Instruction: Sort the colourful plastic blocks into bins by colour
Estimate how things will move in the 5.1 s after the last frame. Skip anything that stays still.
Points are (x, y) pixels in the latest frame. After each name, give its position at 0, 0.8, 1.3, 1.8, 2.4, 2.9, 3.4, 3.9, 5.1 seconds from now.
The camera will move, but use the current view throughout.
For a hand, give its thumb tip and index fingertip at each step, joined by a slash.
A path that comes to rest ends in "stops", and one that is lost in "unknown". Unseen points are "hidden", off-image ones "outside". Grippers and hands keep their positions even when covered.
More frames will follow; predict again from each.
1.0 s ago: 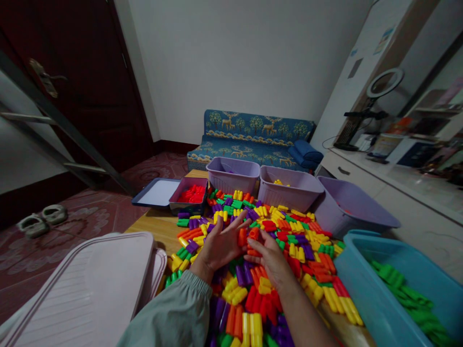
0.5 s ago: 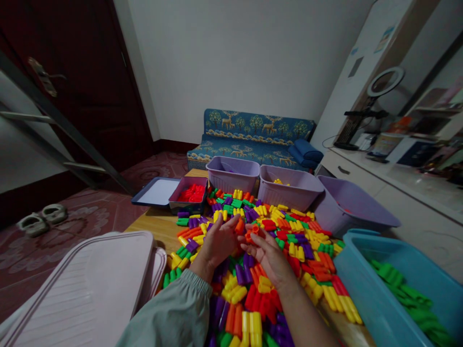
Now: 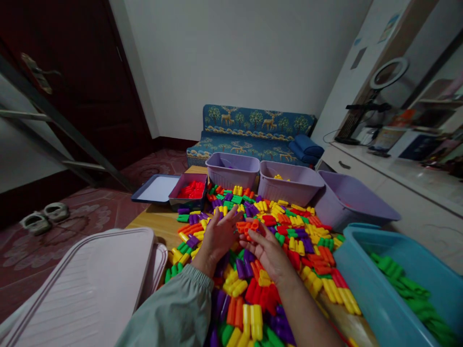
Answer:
bunch of orange blocks: (247, 229) (298, 215) (363, 185) hidden hidden hidden hidden hidden hidden
left hand: (219, 208)/(240, 208) (220, 211)/(232, 209) (221, 212)/(232, 209) (225, 212)/(233, 209) (237, 216)/(239, 212) (238, 217)/(240, 213) (247, 230)/(248, 220) (248, 222)/(245, 229) (235, 212)/(245, 217)
right hand: (249, 230)/(249, 219) (306, 214)/(306, 212) (375, 171)/(371, 175) (329, 175)/(326, 171) (273, 223)/(272, 216) (261, 232)/(260, 214) (258, 240)/(256, 233) (257, 233)/(253, 229) (247, 230)/(244, 220)

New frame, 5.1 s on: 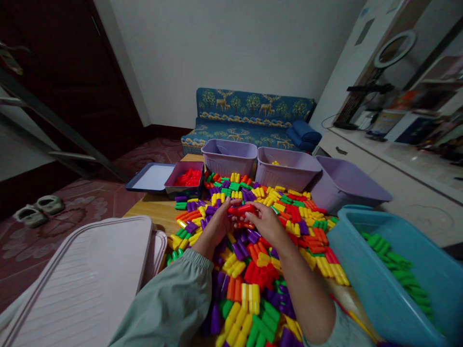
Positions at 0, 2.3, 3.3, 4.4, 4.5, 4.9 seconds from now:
bunch of yellow blocks: hidden hidden (248, 205) (249, 207) (246, 207) (235, 206)
left hand: (233, 197)/(243, 202) (226, 194)/(221, 183) (246, 203)/(245, 206) (243, 196)/(247, 197) (241, 194)/(249, 200) (236, 196)/(240, 197)
right hand: (245, 215)/(242, 206) (268, 199)/(266, 199) (252, 206)/(250, 201) (250, 210)/(248, 208) (247, 211)/(247, 204) (248, 211)/(248, 194)

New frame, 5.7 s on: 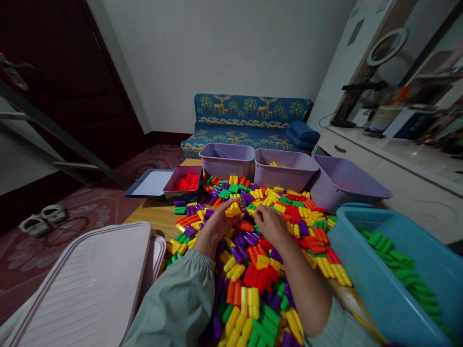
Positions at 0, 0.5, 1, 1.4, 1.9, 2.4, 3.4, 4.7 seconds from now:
bunch of yellow blocks: (233, 210) (239, 212) (245, 208) (244, 209) (244, 211) (247, 212) (279, 151) hidden
left hand: (233, 199)/(240, 200) (244, 206)/(246, 199) (245, 208)/(243, 200) (247, 210)/(245, 203) (241, 199)/(247, 198) (233, 194)/(251, 191) (219, 195)/(231, 192) (220, 196)/(231, 194)
right hand: (257, 214)/(255, 214) (254, 203)/(250, 208) (250, 204)/(251, 204) (243, 211)/(244, 207) (240, 216)/(242, 207) (240, 216)/(241, 207) (287, 143)/(282, 140) (261, 197)/(262, 195)

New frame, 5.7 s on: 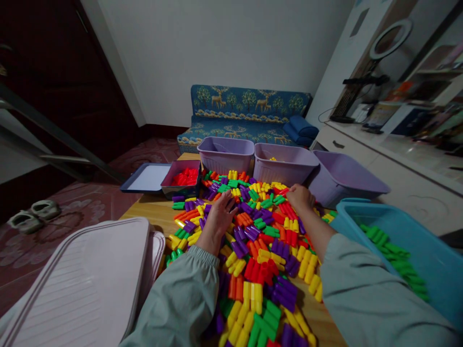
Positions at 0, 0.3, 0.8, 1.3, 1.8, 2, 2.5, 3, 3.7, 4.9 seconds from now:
bunch of yellow blocks: hidden hidden hidden hidden (253, 196) (255, 198) (254, 204) (251, 206) (245, 210) (257, 204)
left hand: (225, 193)/(231, 190) (226, 194)/(231, 191) (227, 195)/(232, 192) (228, 194)/(232, 191) (230, 195)/(234, 192) (233, 195)/(237, 191) (248, 213)/(249, 195) (243, 201)/(240, 198) (242, 198)/(241, 199) (242, 203)/(244, 198)
right hand: (290, 194)/(288, 192) (284, 187)/(279, 189) (270, 184)/(272, 187) (258, 195)/(259, 184) (249, 206)/(246, 198) (247, 202)/(246, 197) (251, 206)/(252, 198) (249, 207)/(250, 199) (240, 211)/(241, 207) (257, 200)/(258, 196)

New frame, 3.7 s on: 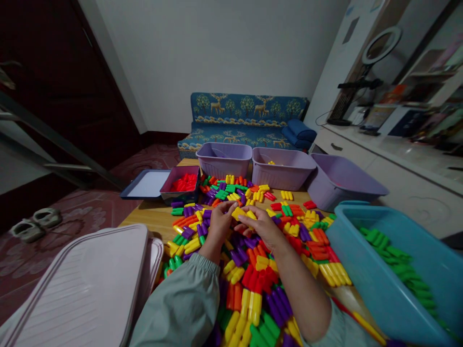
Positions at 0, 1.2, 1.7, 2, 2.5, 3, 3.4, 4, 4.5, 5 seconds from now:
bunch of yellow blocks: (243, 215) (255, 208) (284, 158) hidden hidden hidden hidden hidden hidden hidden
bunch of yellow blocks: hidden hidden hidden hidden (255, 195) (255, 196) (252, 202) (249, 209) (239, 200) (233, 199)
left hand: (240, 203)/(239, 204) (240, 208)/(242, 203) (243, 216)/(243, 204) (243, 217)/(242, 204) (243, 216)/(241, 205) (243, 217)/(242, 205) (243, 217)/(242, 206) (250, 219)/(249, 205) (242, 205)/(243, 206) (232, 201)/(231, 200)
right hand: (237, 216)/(239, 212) (255, 205)/(256, 201) (287, 147)/(283, 150) unknown

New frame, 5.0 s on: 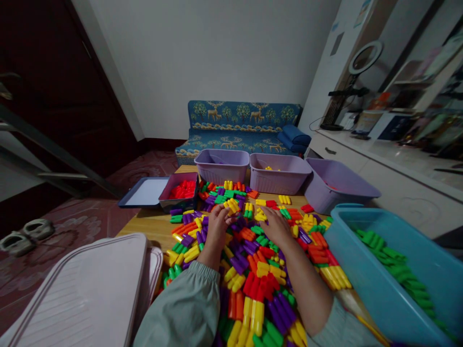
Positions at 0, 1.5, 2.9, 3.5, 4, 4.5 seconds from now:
bunch of yellow blocks: (232, 205) (234, 208) (247, 216) (267, 209) (279, 160) hidden
left hand: (231, 208)/(230, 206) (241, 211)/(238, 204) (246, 224)/(251, 204) (244, 214)/(246, 208) (250, 225)/(248, 213) (249, 225)/(248, 213)
right hand: (263, 221)/(259, 207) (262, 226)/(252, 218) (248, 213)/(248, 208) (267, 200)/(268, 199) (288, 144)/(275, 150) (287, 171)/(286, 167)

